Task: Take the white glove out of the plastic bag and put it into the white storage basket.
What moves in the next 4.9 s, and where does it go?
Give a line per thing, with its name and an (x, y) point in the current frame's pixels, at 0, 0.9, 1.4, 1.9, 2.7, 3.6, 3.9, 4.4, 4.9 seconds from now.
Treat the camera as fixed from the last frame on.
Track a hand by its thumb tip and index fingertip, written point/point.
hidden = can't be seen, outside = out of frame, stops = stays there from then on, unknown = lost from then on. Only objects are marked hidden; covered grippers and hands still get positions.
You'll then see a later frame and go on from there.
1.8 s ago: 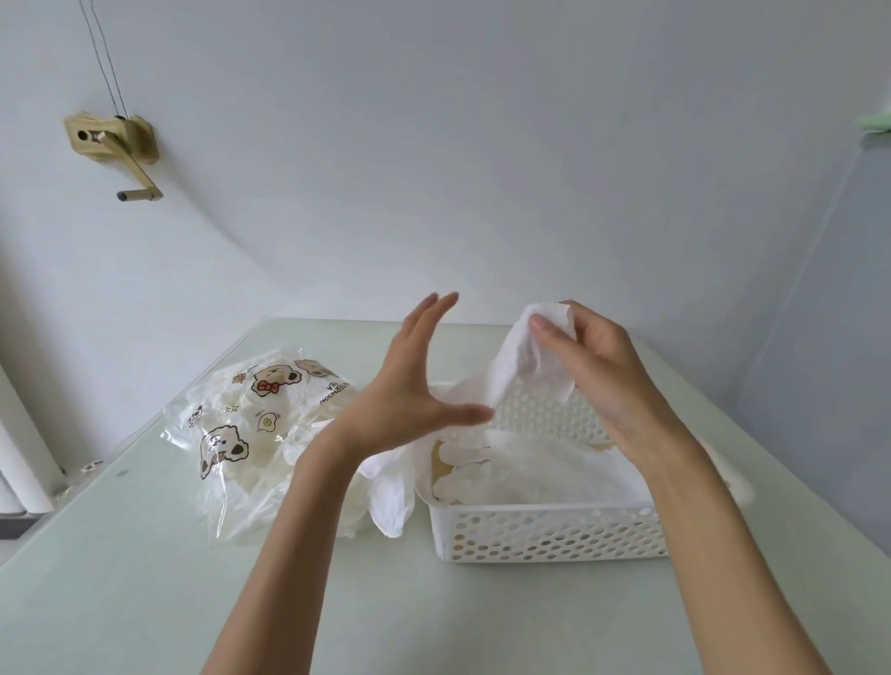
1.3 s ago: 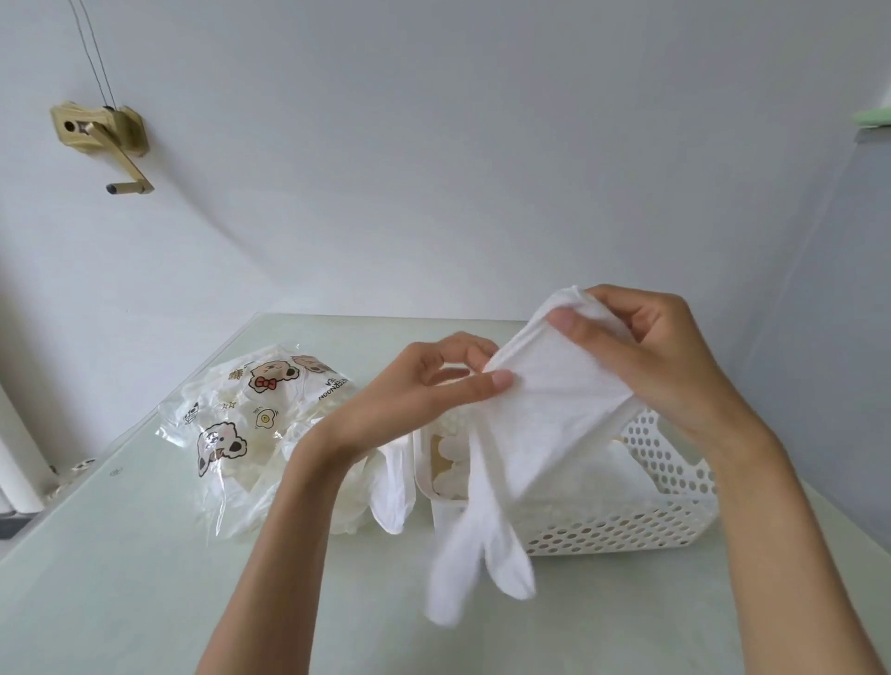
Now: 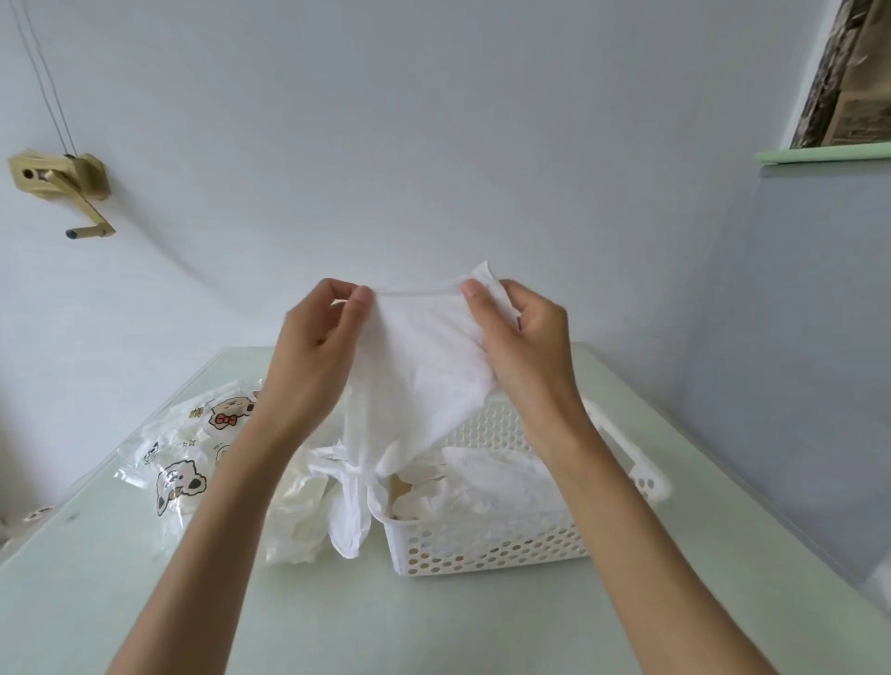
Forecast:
white glove: (414, 369) (489, 482) (478, 477) (480, 484) (448, 502) stops
white glove: (345, 504) (345, 504) (345, 504) (345, 504) (247, 458) (314, 495) (345, 485) (356, 485) (408, 416)
left hand: (364, 287)/(372, 313) (451, 411)/(455, 408) (409, 437)/(419, 437) (452, 523)/(463, 459) (276, 515)/(296, 442) (394, 514)/(392, 405) (386, 477)/(368, 484) (404, 429)/(430, 437) (380, 354)/(402, 358)
right hand: (471, 283)/(479, 331) (554, 429)/(547, 401) (557, 515)/(513, 469) (517, 517)/(481, 462) (329, 422)/(330, 423) (390, 460)/(375, 445) (448, 414)/(450, 425) (410, 359)/(395, 364) (491, 315)/(483, 331)

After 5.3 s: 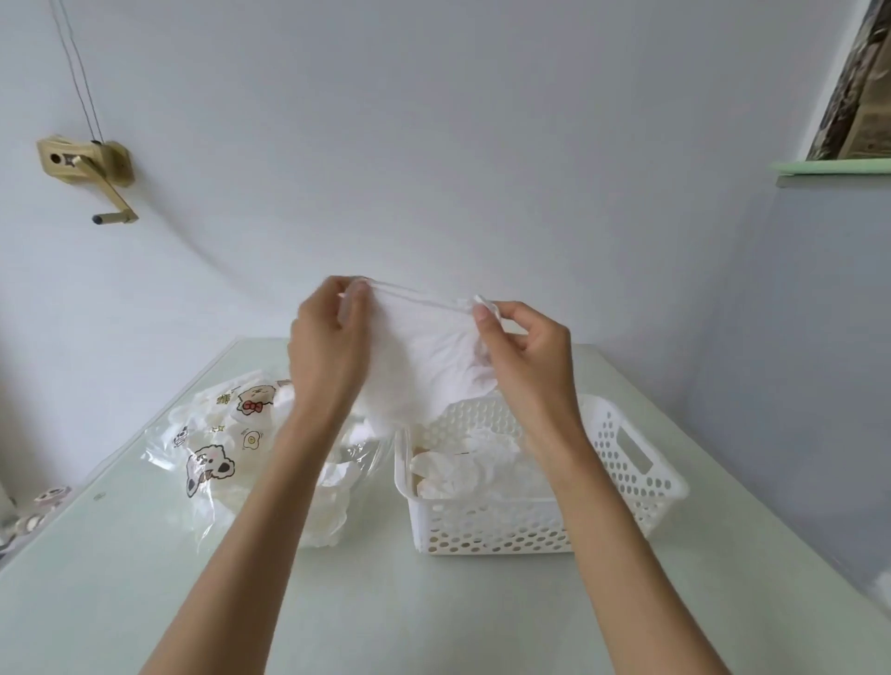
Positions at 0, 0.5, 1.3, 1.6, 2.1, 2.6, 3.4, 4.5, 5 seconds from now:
white glove: (418, 355) (531, 461) (513, 482) (525, 479) (497, 485) stops
white glove: hidden hidden hidden hidden hidden (295, 488) (322, 427) (351, 437) (382, 415)
left hand: (359, 280)/(373, 286) (505, 411)/(501, 412) (459, 503)/(457, 505) (497, 509)/(495, 446) (381, 439)/(383, 403) (274, 465)/(289, 464) (329, 453)/(314, 433) (346, 486)/(329, 405) (350, 454)/(323, 447)
right hand: (480, 306)/(471, 318) (581, 417)/(585, 424) (562, 512)/(527, 468) (565, 502)/(527, 456) (516, 439)/(494, 417) (320, 455)/(323, 454) (386, 359)/(360, 370) (389, 380)/(381, 391) (434, 365)/(428, 371)

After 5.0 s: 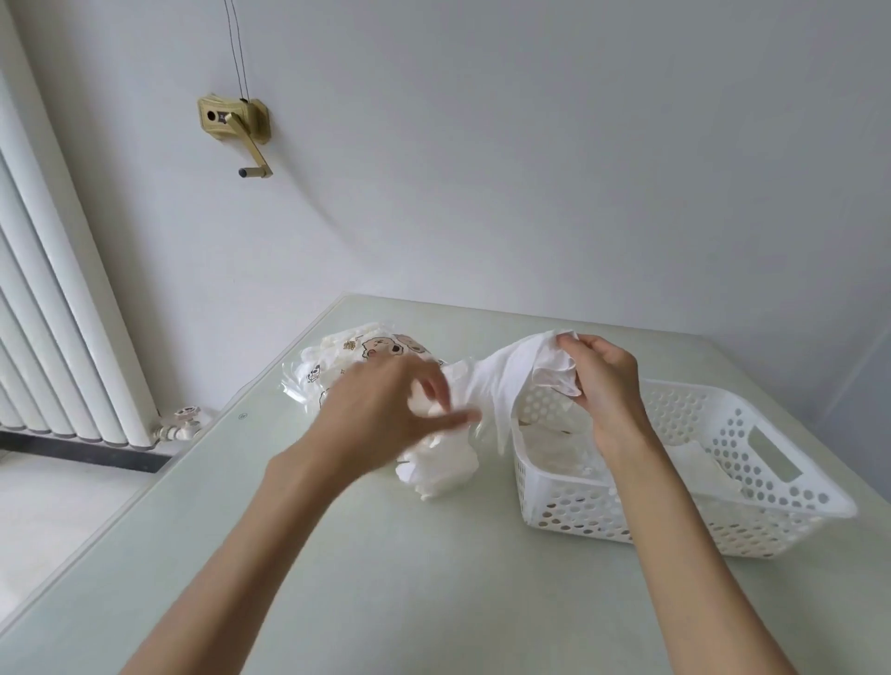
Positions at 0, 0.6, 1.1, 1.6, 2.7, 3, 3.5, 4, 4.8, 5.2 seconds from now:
white glove: (501, 379) (551, 380) (619, 391) (690, 426) (595, 425) (623, 452) (628, 453) (617, 468) (617, 468) (606, 464)
left hand: (480, 410)/(451, 400) (587, 384)/(552, 326) (572, 327)/(573, 342) (683, 336)/(655, 386) (575, 372)/(569, 380) (588, 402)/(598, 386) (590, 473)/(561, 453) (595, 441)/(592, 440) (618, 481)/(566, 456) (559, 458)/(562, 456)
right hand: (559, 335)/(551, 340) (572, 323)/(567, 330) (666, 337)/(670, 352) (725, 332)/(733, 378) (649, 402)/(659, 403) (723, 434)/(700, 413) (723, 472)/(692, 459) (702, 473)/(672, 454) (634, 479)/(622, 445) (649, 510)/(618, 506)

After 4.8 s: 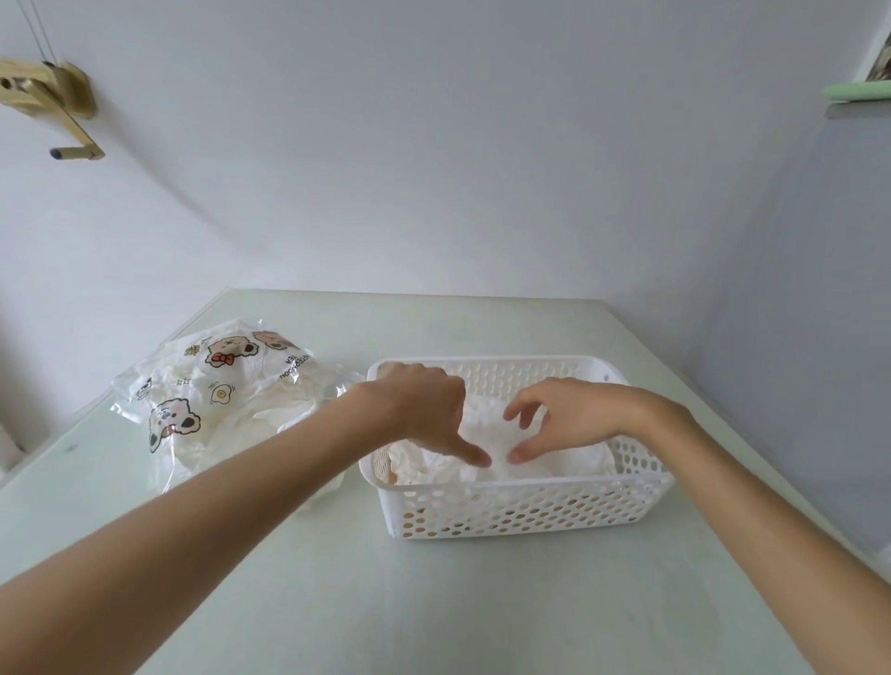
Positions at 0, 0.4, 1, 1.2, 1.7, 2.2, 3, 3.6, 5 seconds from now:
white glove: (494, 443) (473, 445) (463, 457) stops
white glove: (285, 422) (285, 422) (285, 422) (285, 422) (212, 417) (282, 376) (407, 367) (453, 419) (375, 357)
left hand: (489, 459)/(443, 441) (434, 444)/(440, 441) (354, 400)/(347, 349) (239, 436)/(227, 415) (235, 420)/(233, 412) (302, 321)/(348, 317) (318, 375)/(357, 379) (490, 383)/(477, 410) (380, 270)/(388, 278)
right hand: (503, 456)/(499, 421) (515, 486)/(489, 486) (504, 396)/(489, 372) (328, 409)/(310, 412) (293, 379)/(285, 393) (358, 367)/(327, 360) (479, 323)/(455, 282) (526, 383)/(494, 332) (445, 324)/(447, 325)

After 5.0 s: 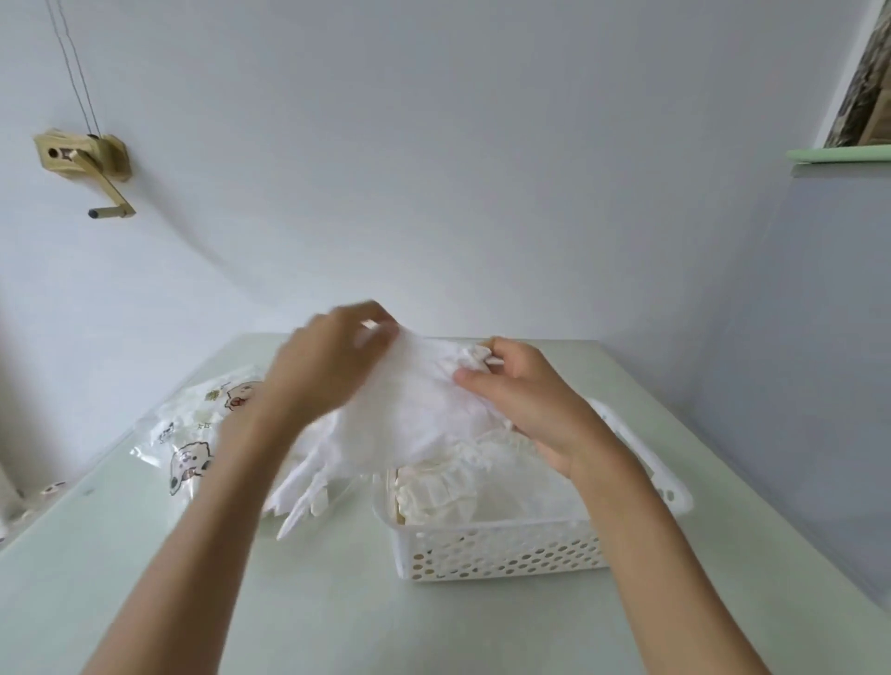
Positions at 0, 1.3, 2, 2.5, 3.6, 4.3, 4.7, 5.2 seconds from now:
white glove: (397, 406) (498, 475) (506, 486) (492, 480) stops
white glove: hidden hidden hidden hidden (284, 480) (263, 441) (268, 434) (274, 415)
left hand: (394, 324)/(401, 330) (418, 430)/(432, 423) (465, 524)/(484, 447) (427, 404)/(414, 373) (254, 545)/(273, 440) (281, 457)/(288, 403) (253, 398)/(249, 432) (277, 456)/(250, 426)
right hand: (454, 372)/(456, 373) (601, 467)/(576, 456) (566, 520)/(526, 463) (537, 446)/(521, 424) (298, 461)/(314, 474) (292, 361)/(285, 382) (258, 460)/(307, 406) (292, 407)/(292, 398)

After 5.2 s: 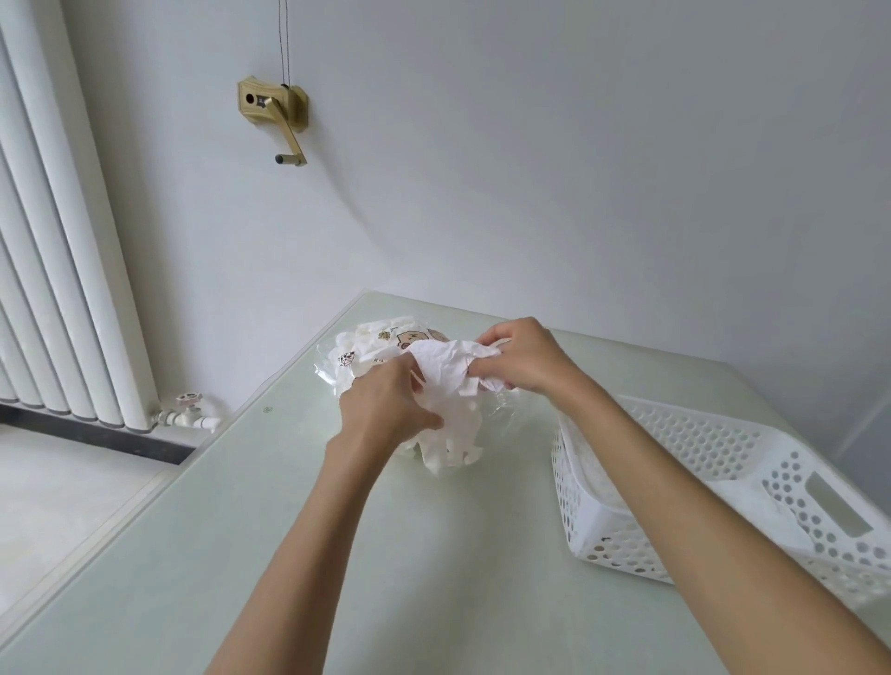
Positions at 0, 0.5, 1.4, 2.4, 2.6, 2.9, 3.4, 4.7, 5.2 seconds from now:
white glove: (448, 376) (471, 371) (449, 346) (752, 423) (796, 416) (793, 433) (691, 325) (697, 498) (656, 496)
left hand: (444, 414)/(422, 381) (475, 400)/(454, 293) (395, 298)/(420, 338) (731, 384)/(667, 298) (783, 405)/(767, 376) (739, 372)/(700, 408) (613, 250)/(625, 289) (663, 520)/(664, 450) (608, 533)/(621, 462)
right hand: (469, 371)/(471, 363) (495, 366)/(495, 365) (518, 321)/(521, 327) (772, 392)/(752, 365) (785, 359)/(768, 354) (856, 306)/(843, 335) (809, 235)/(790, 279) (738, 475)/(717, 443) (728, 543)/(694, 481)

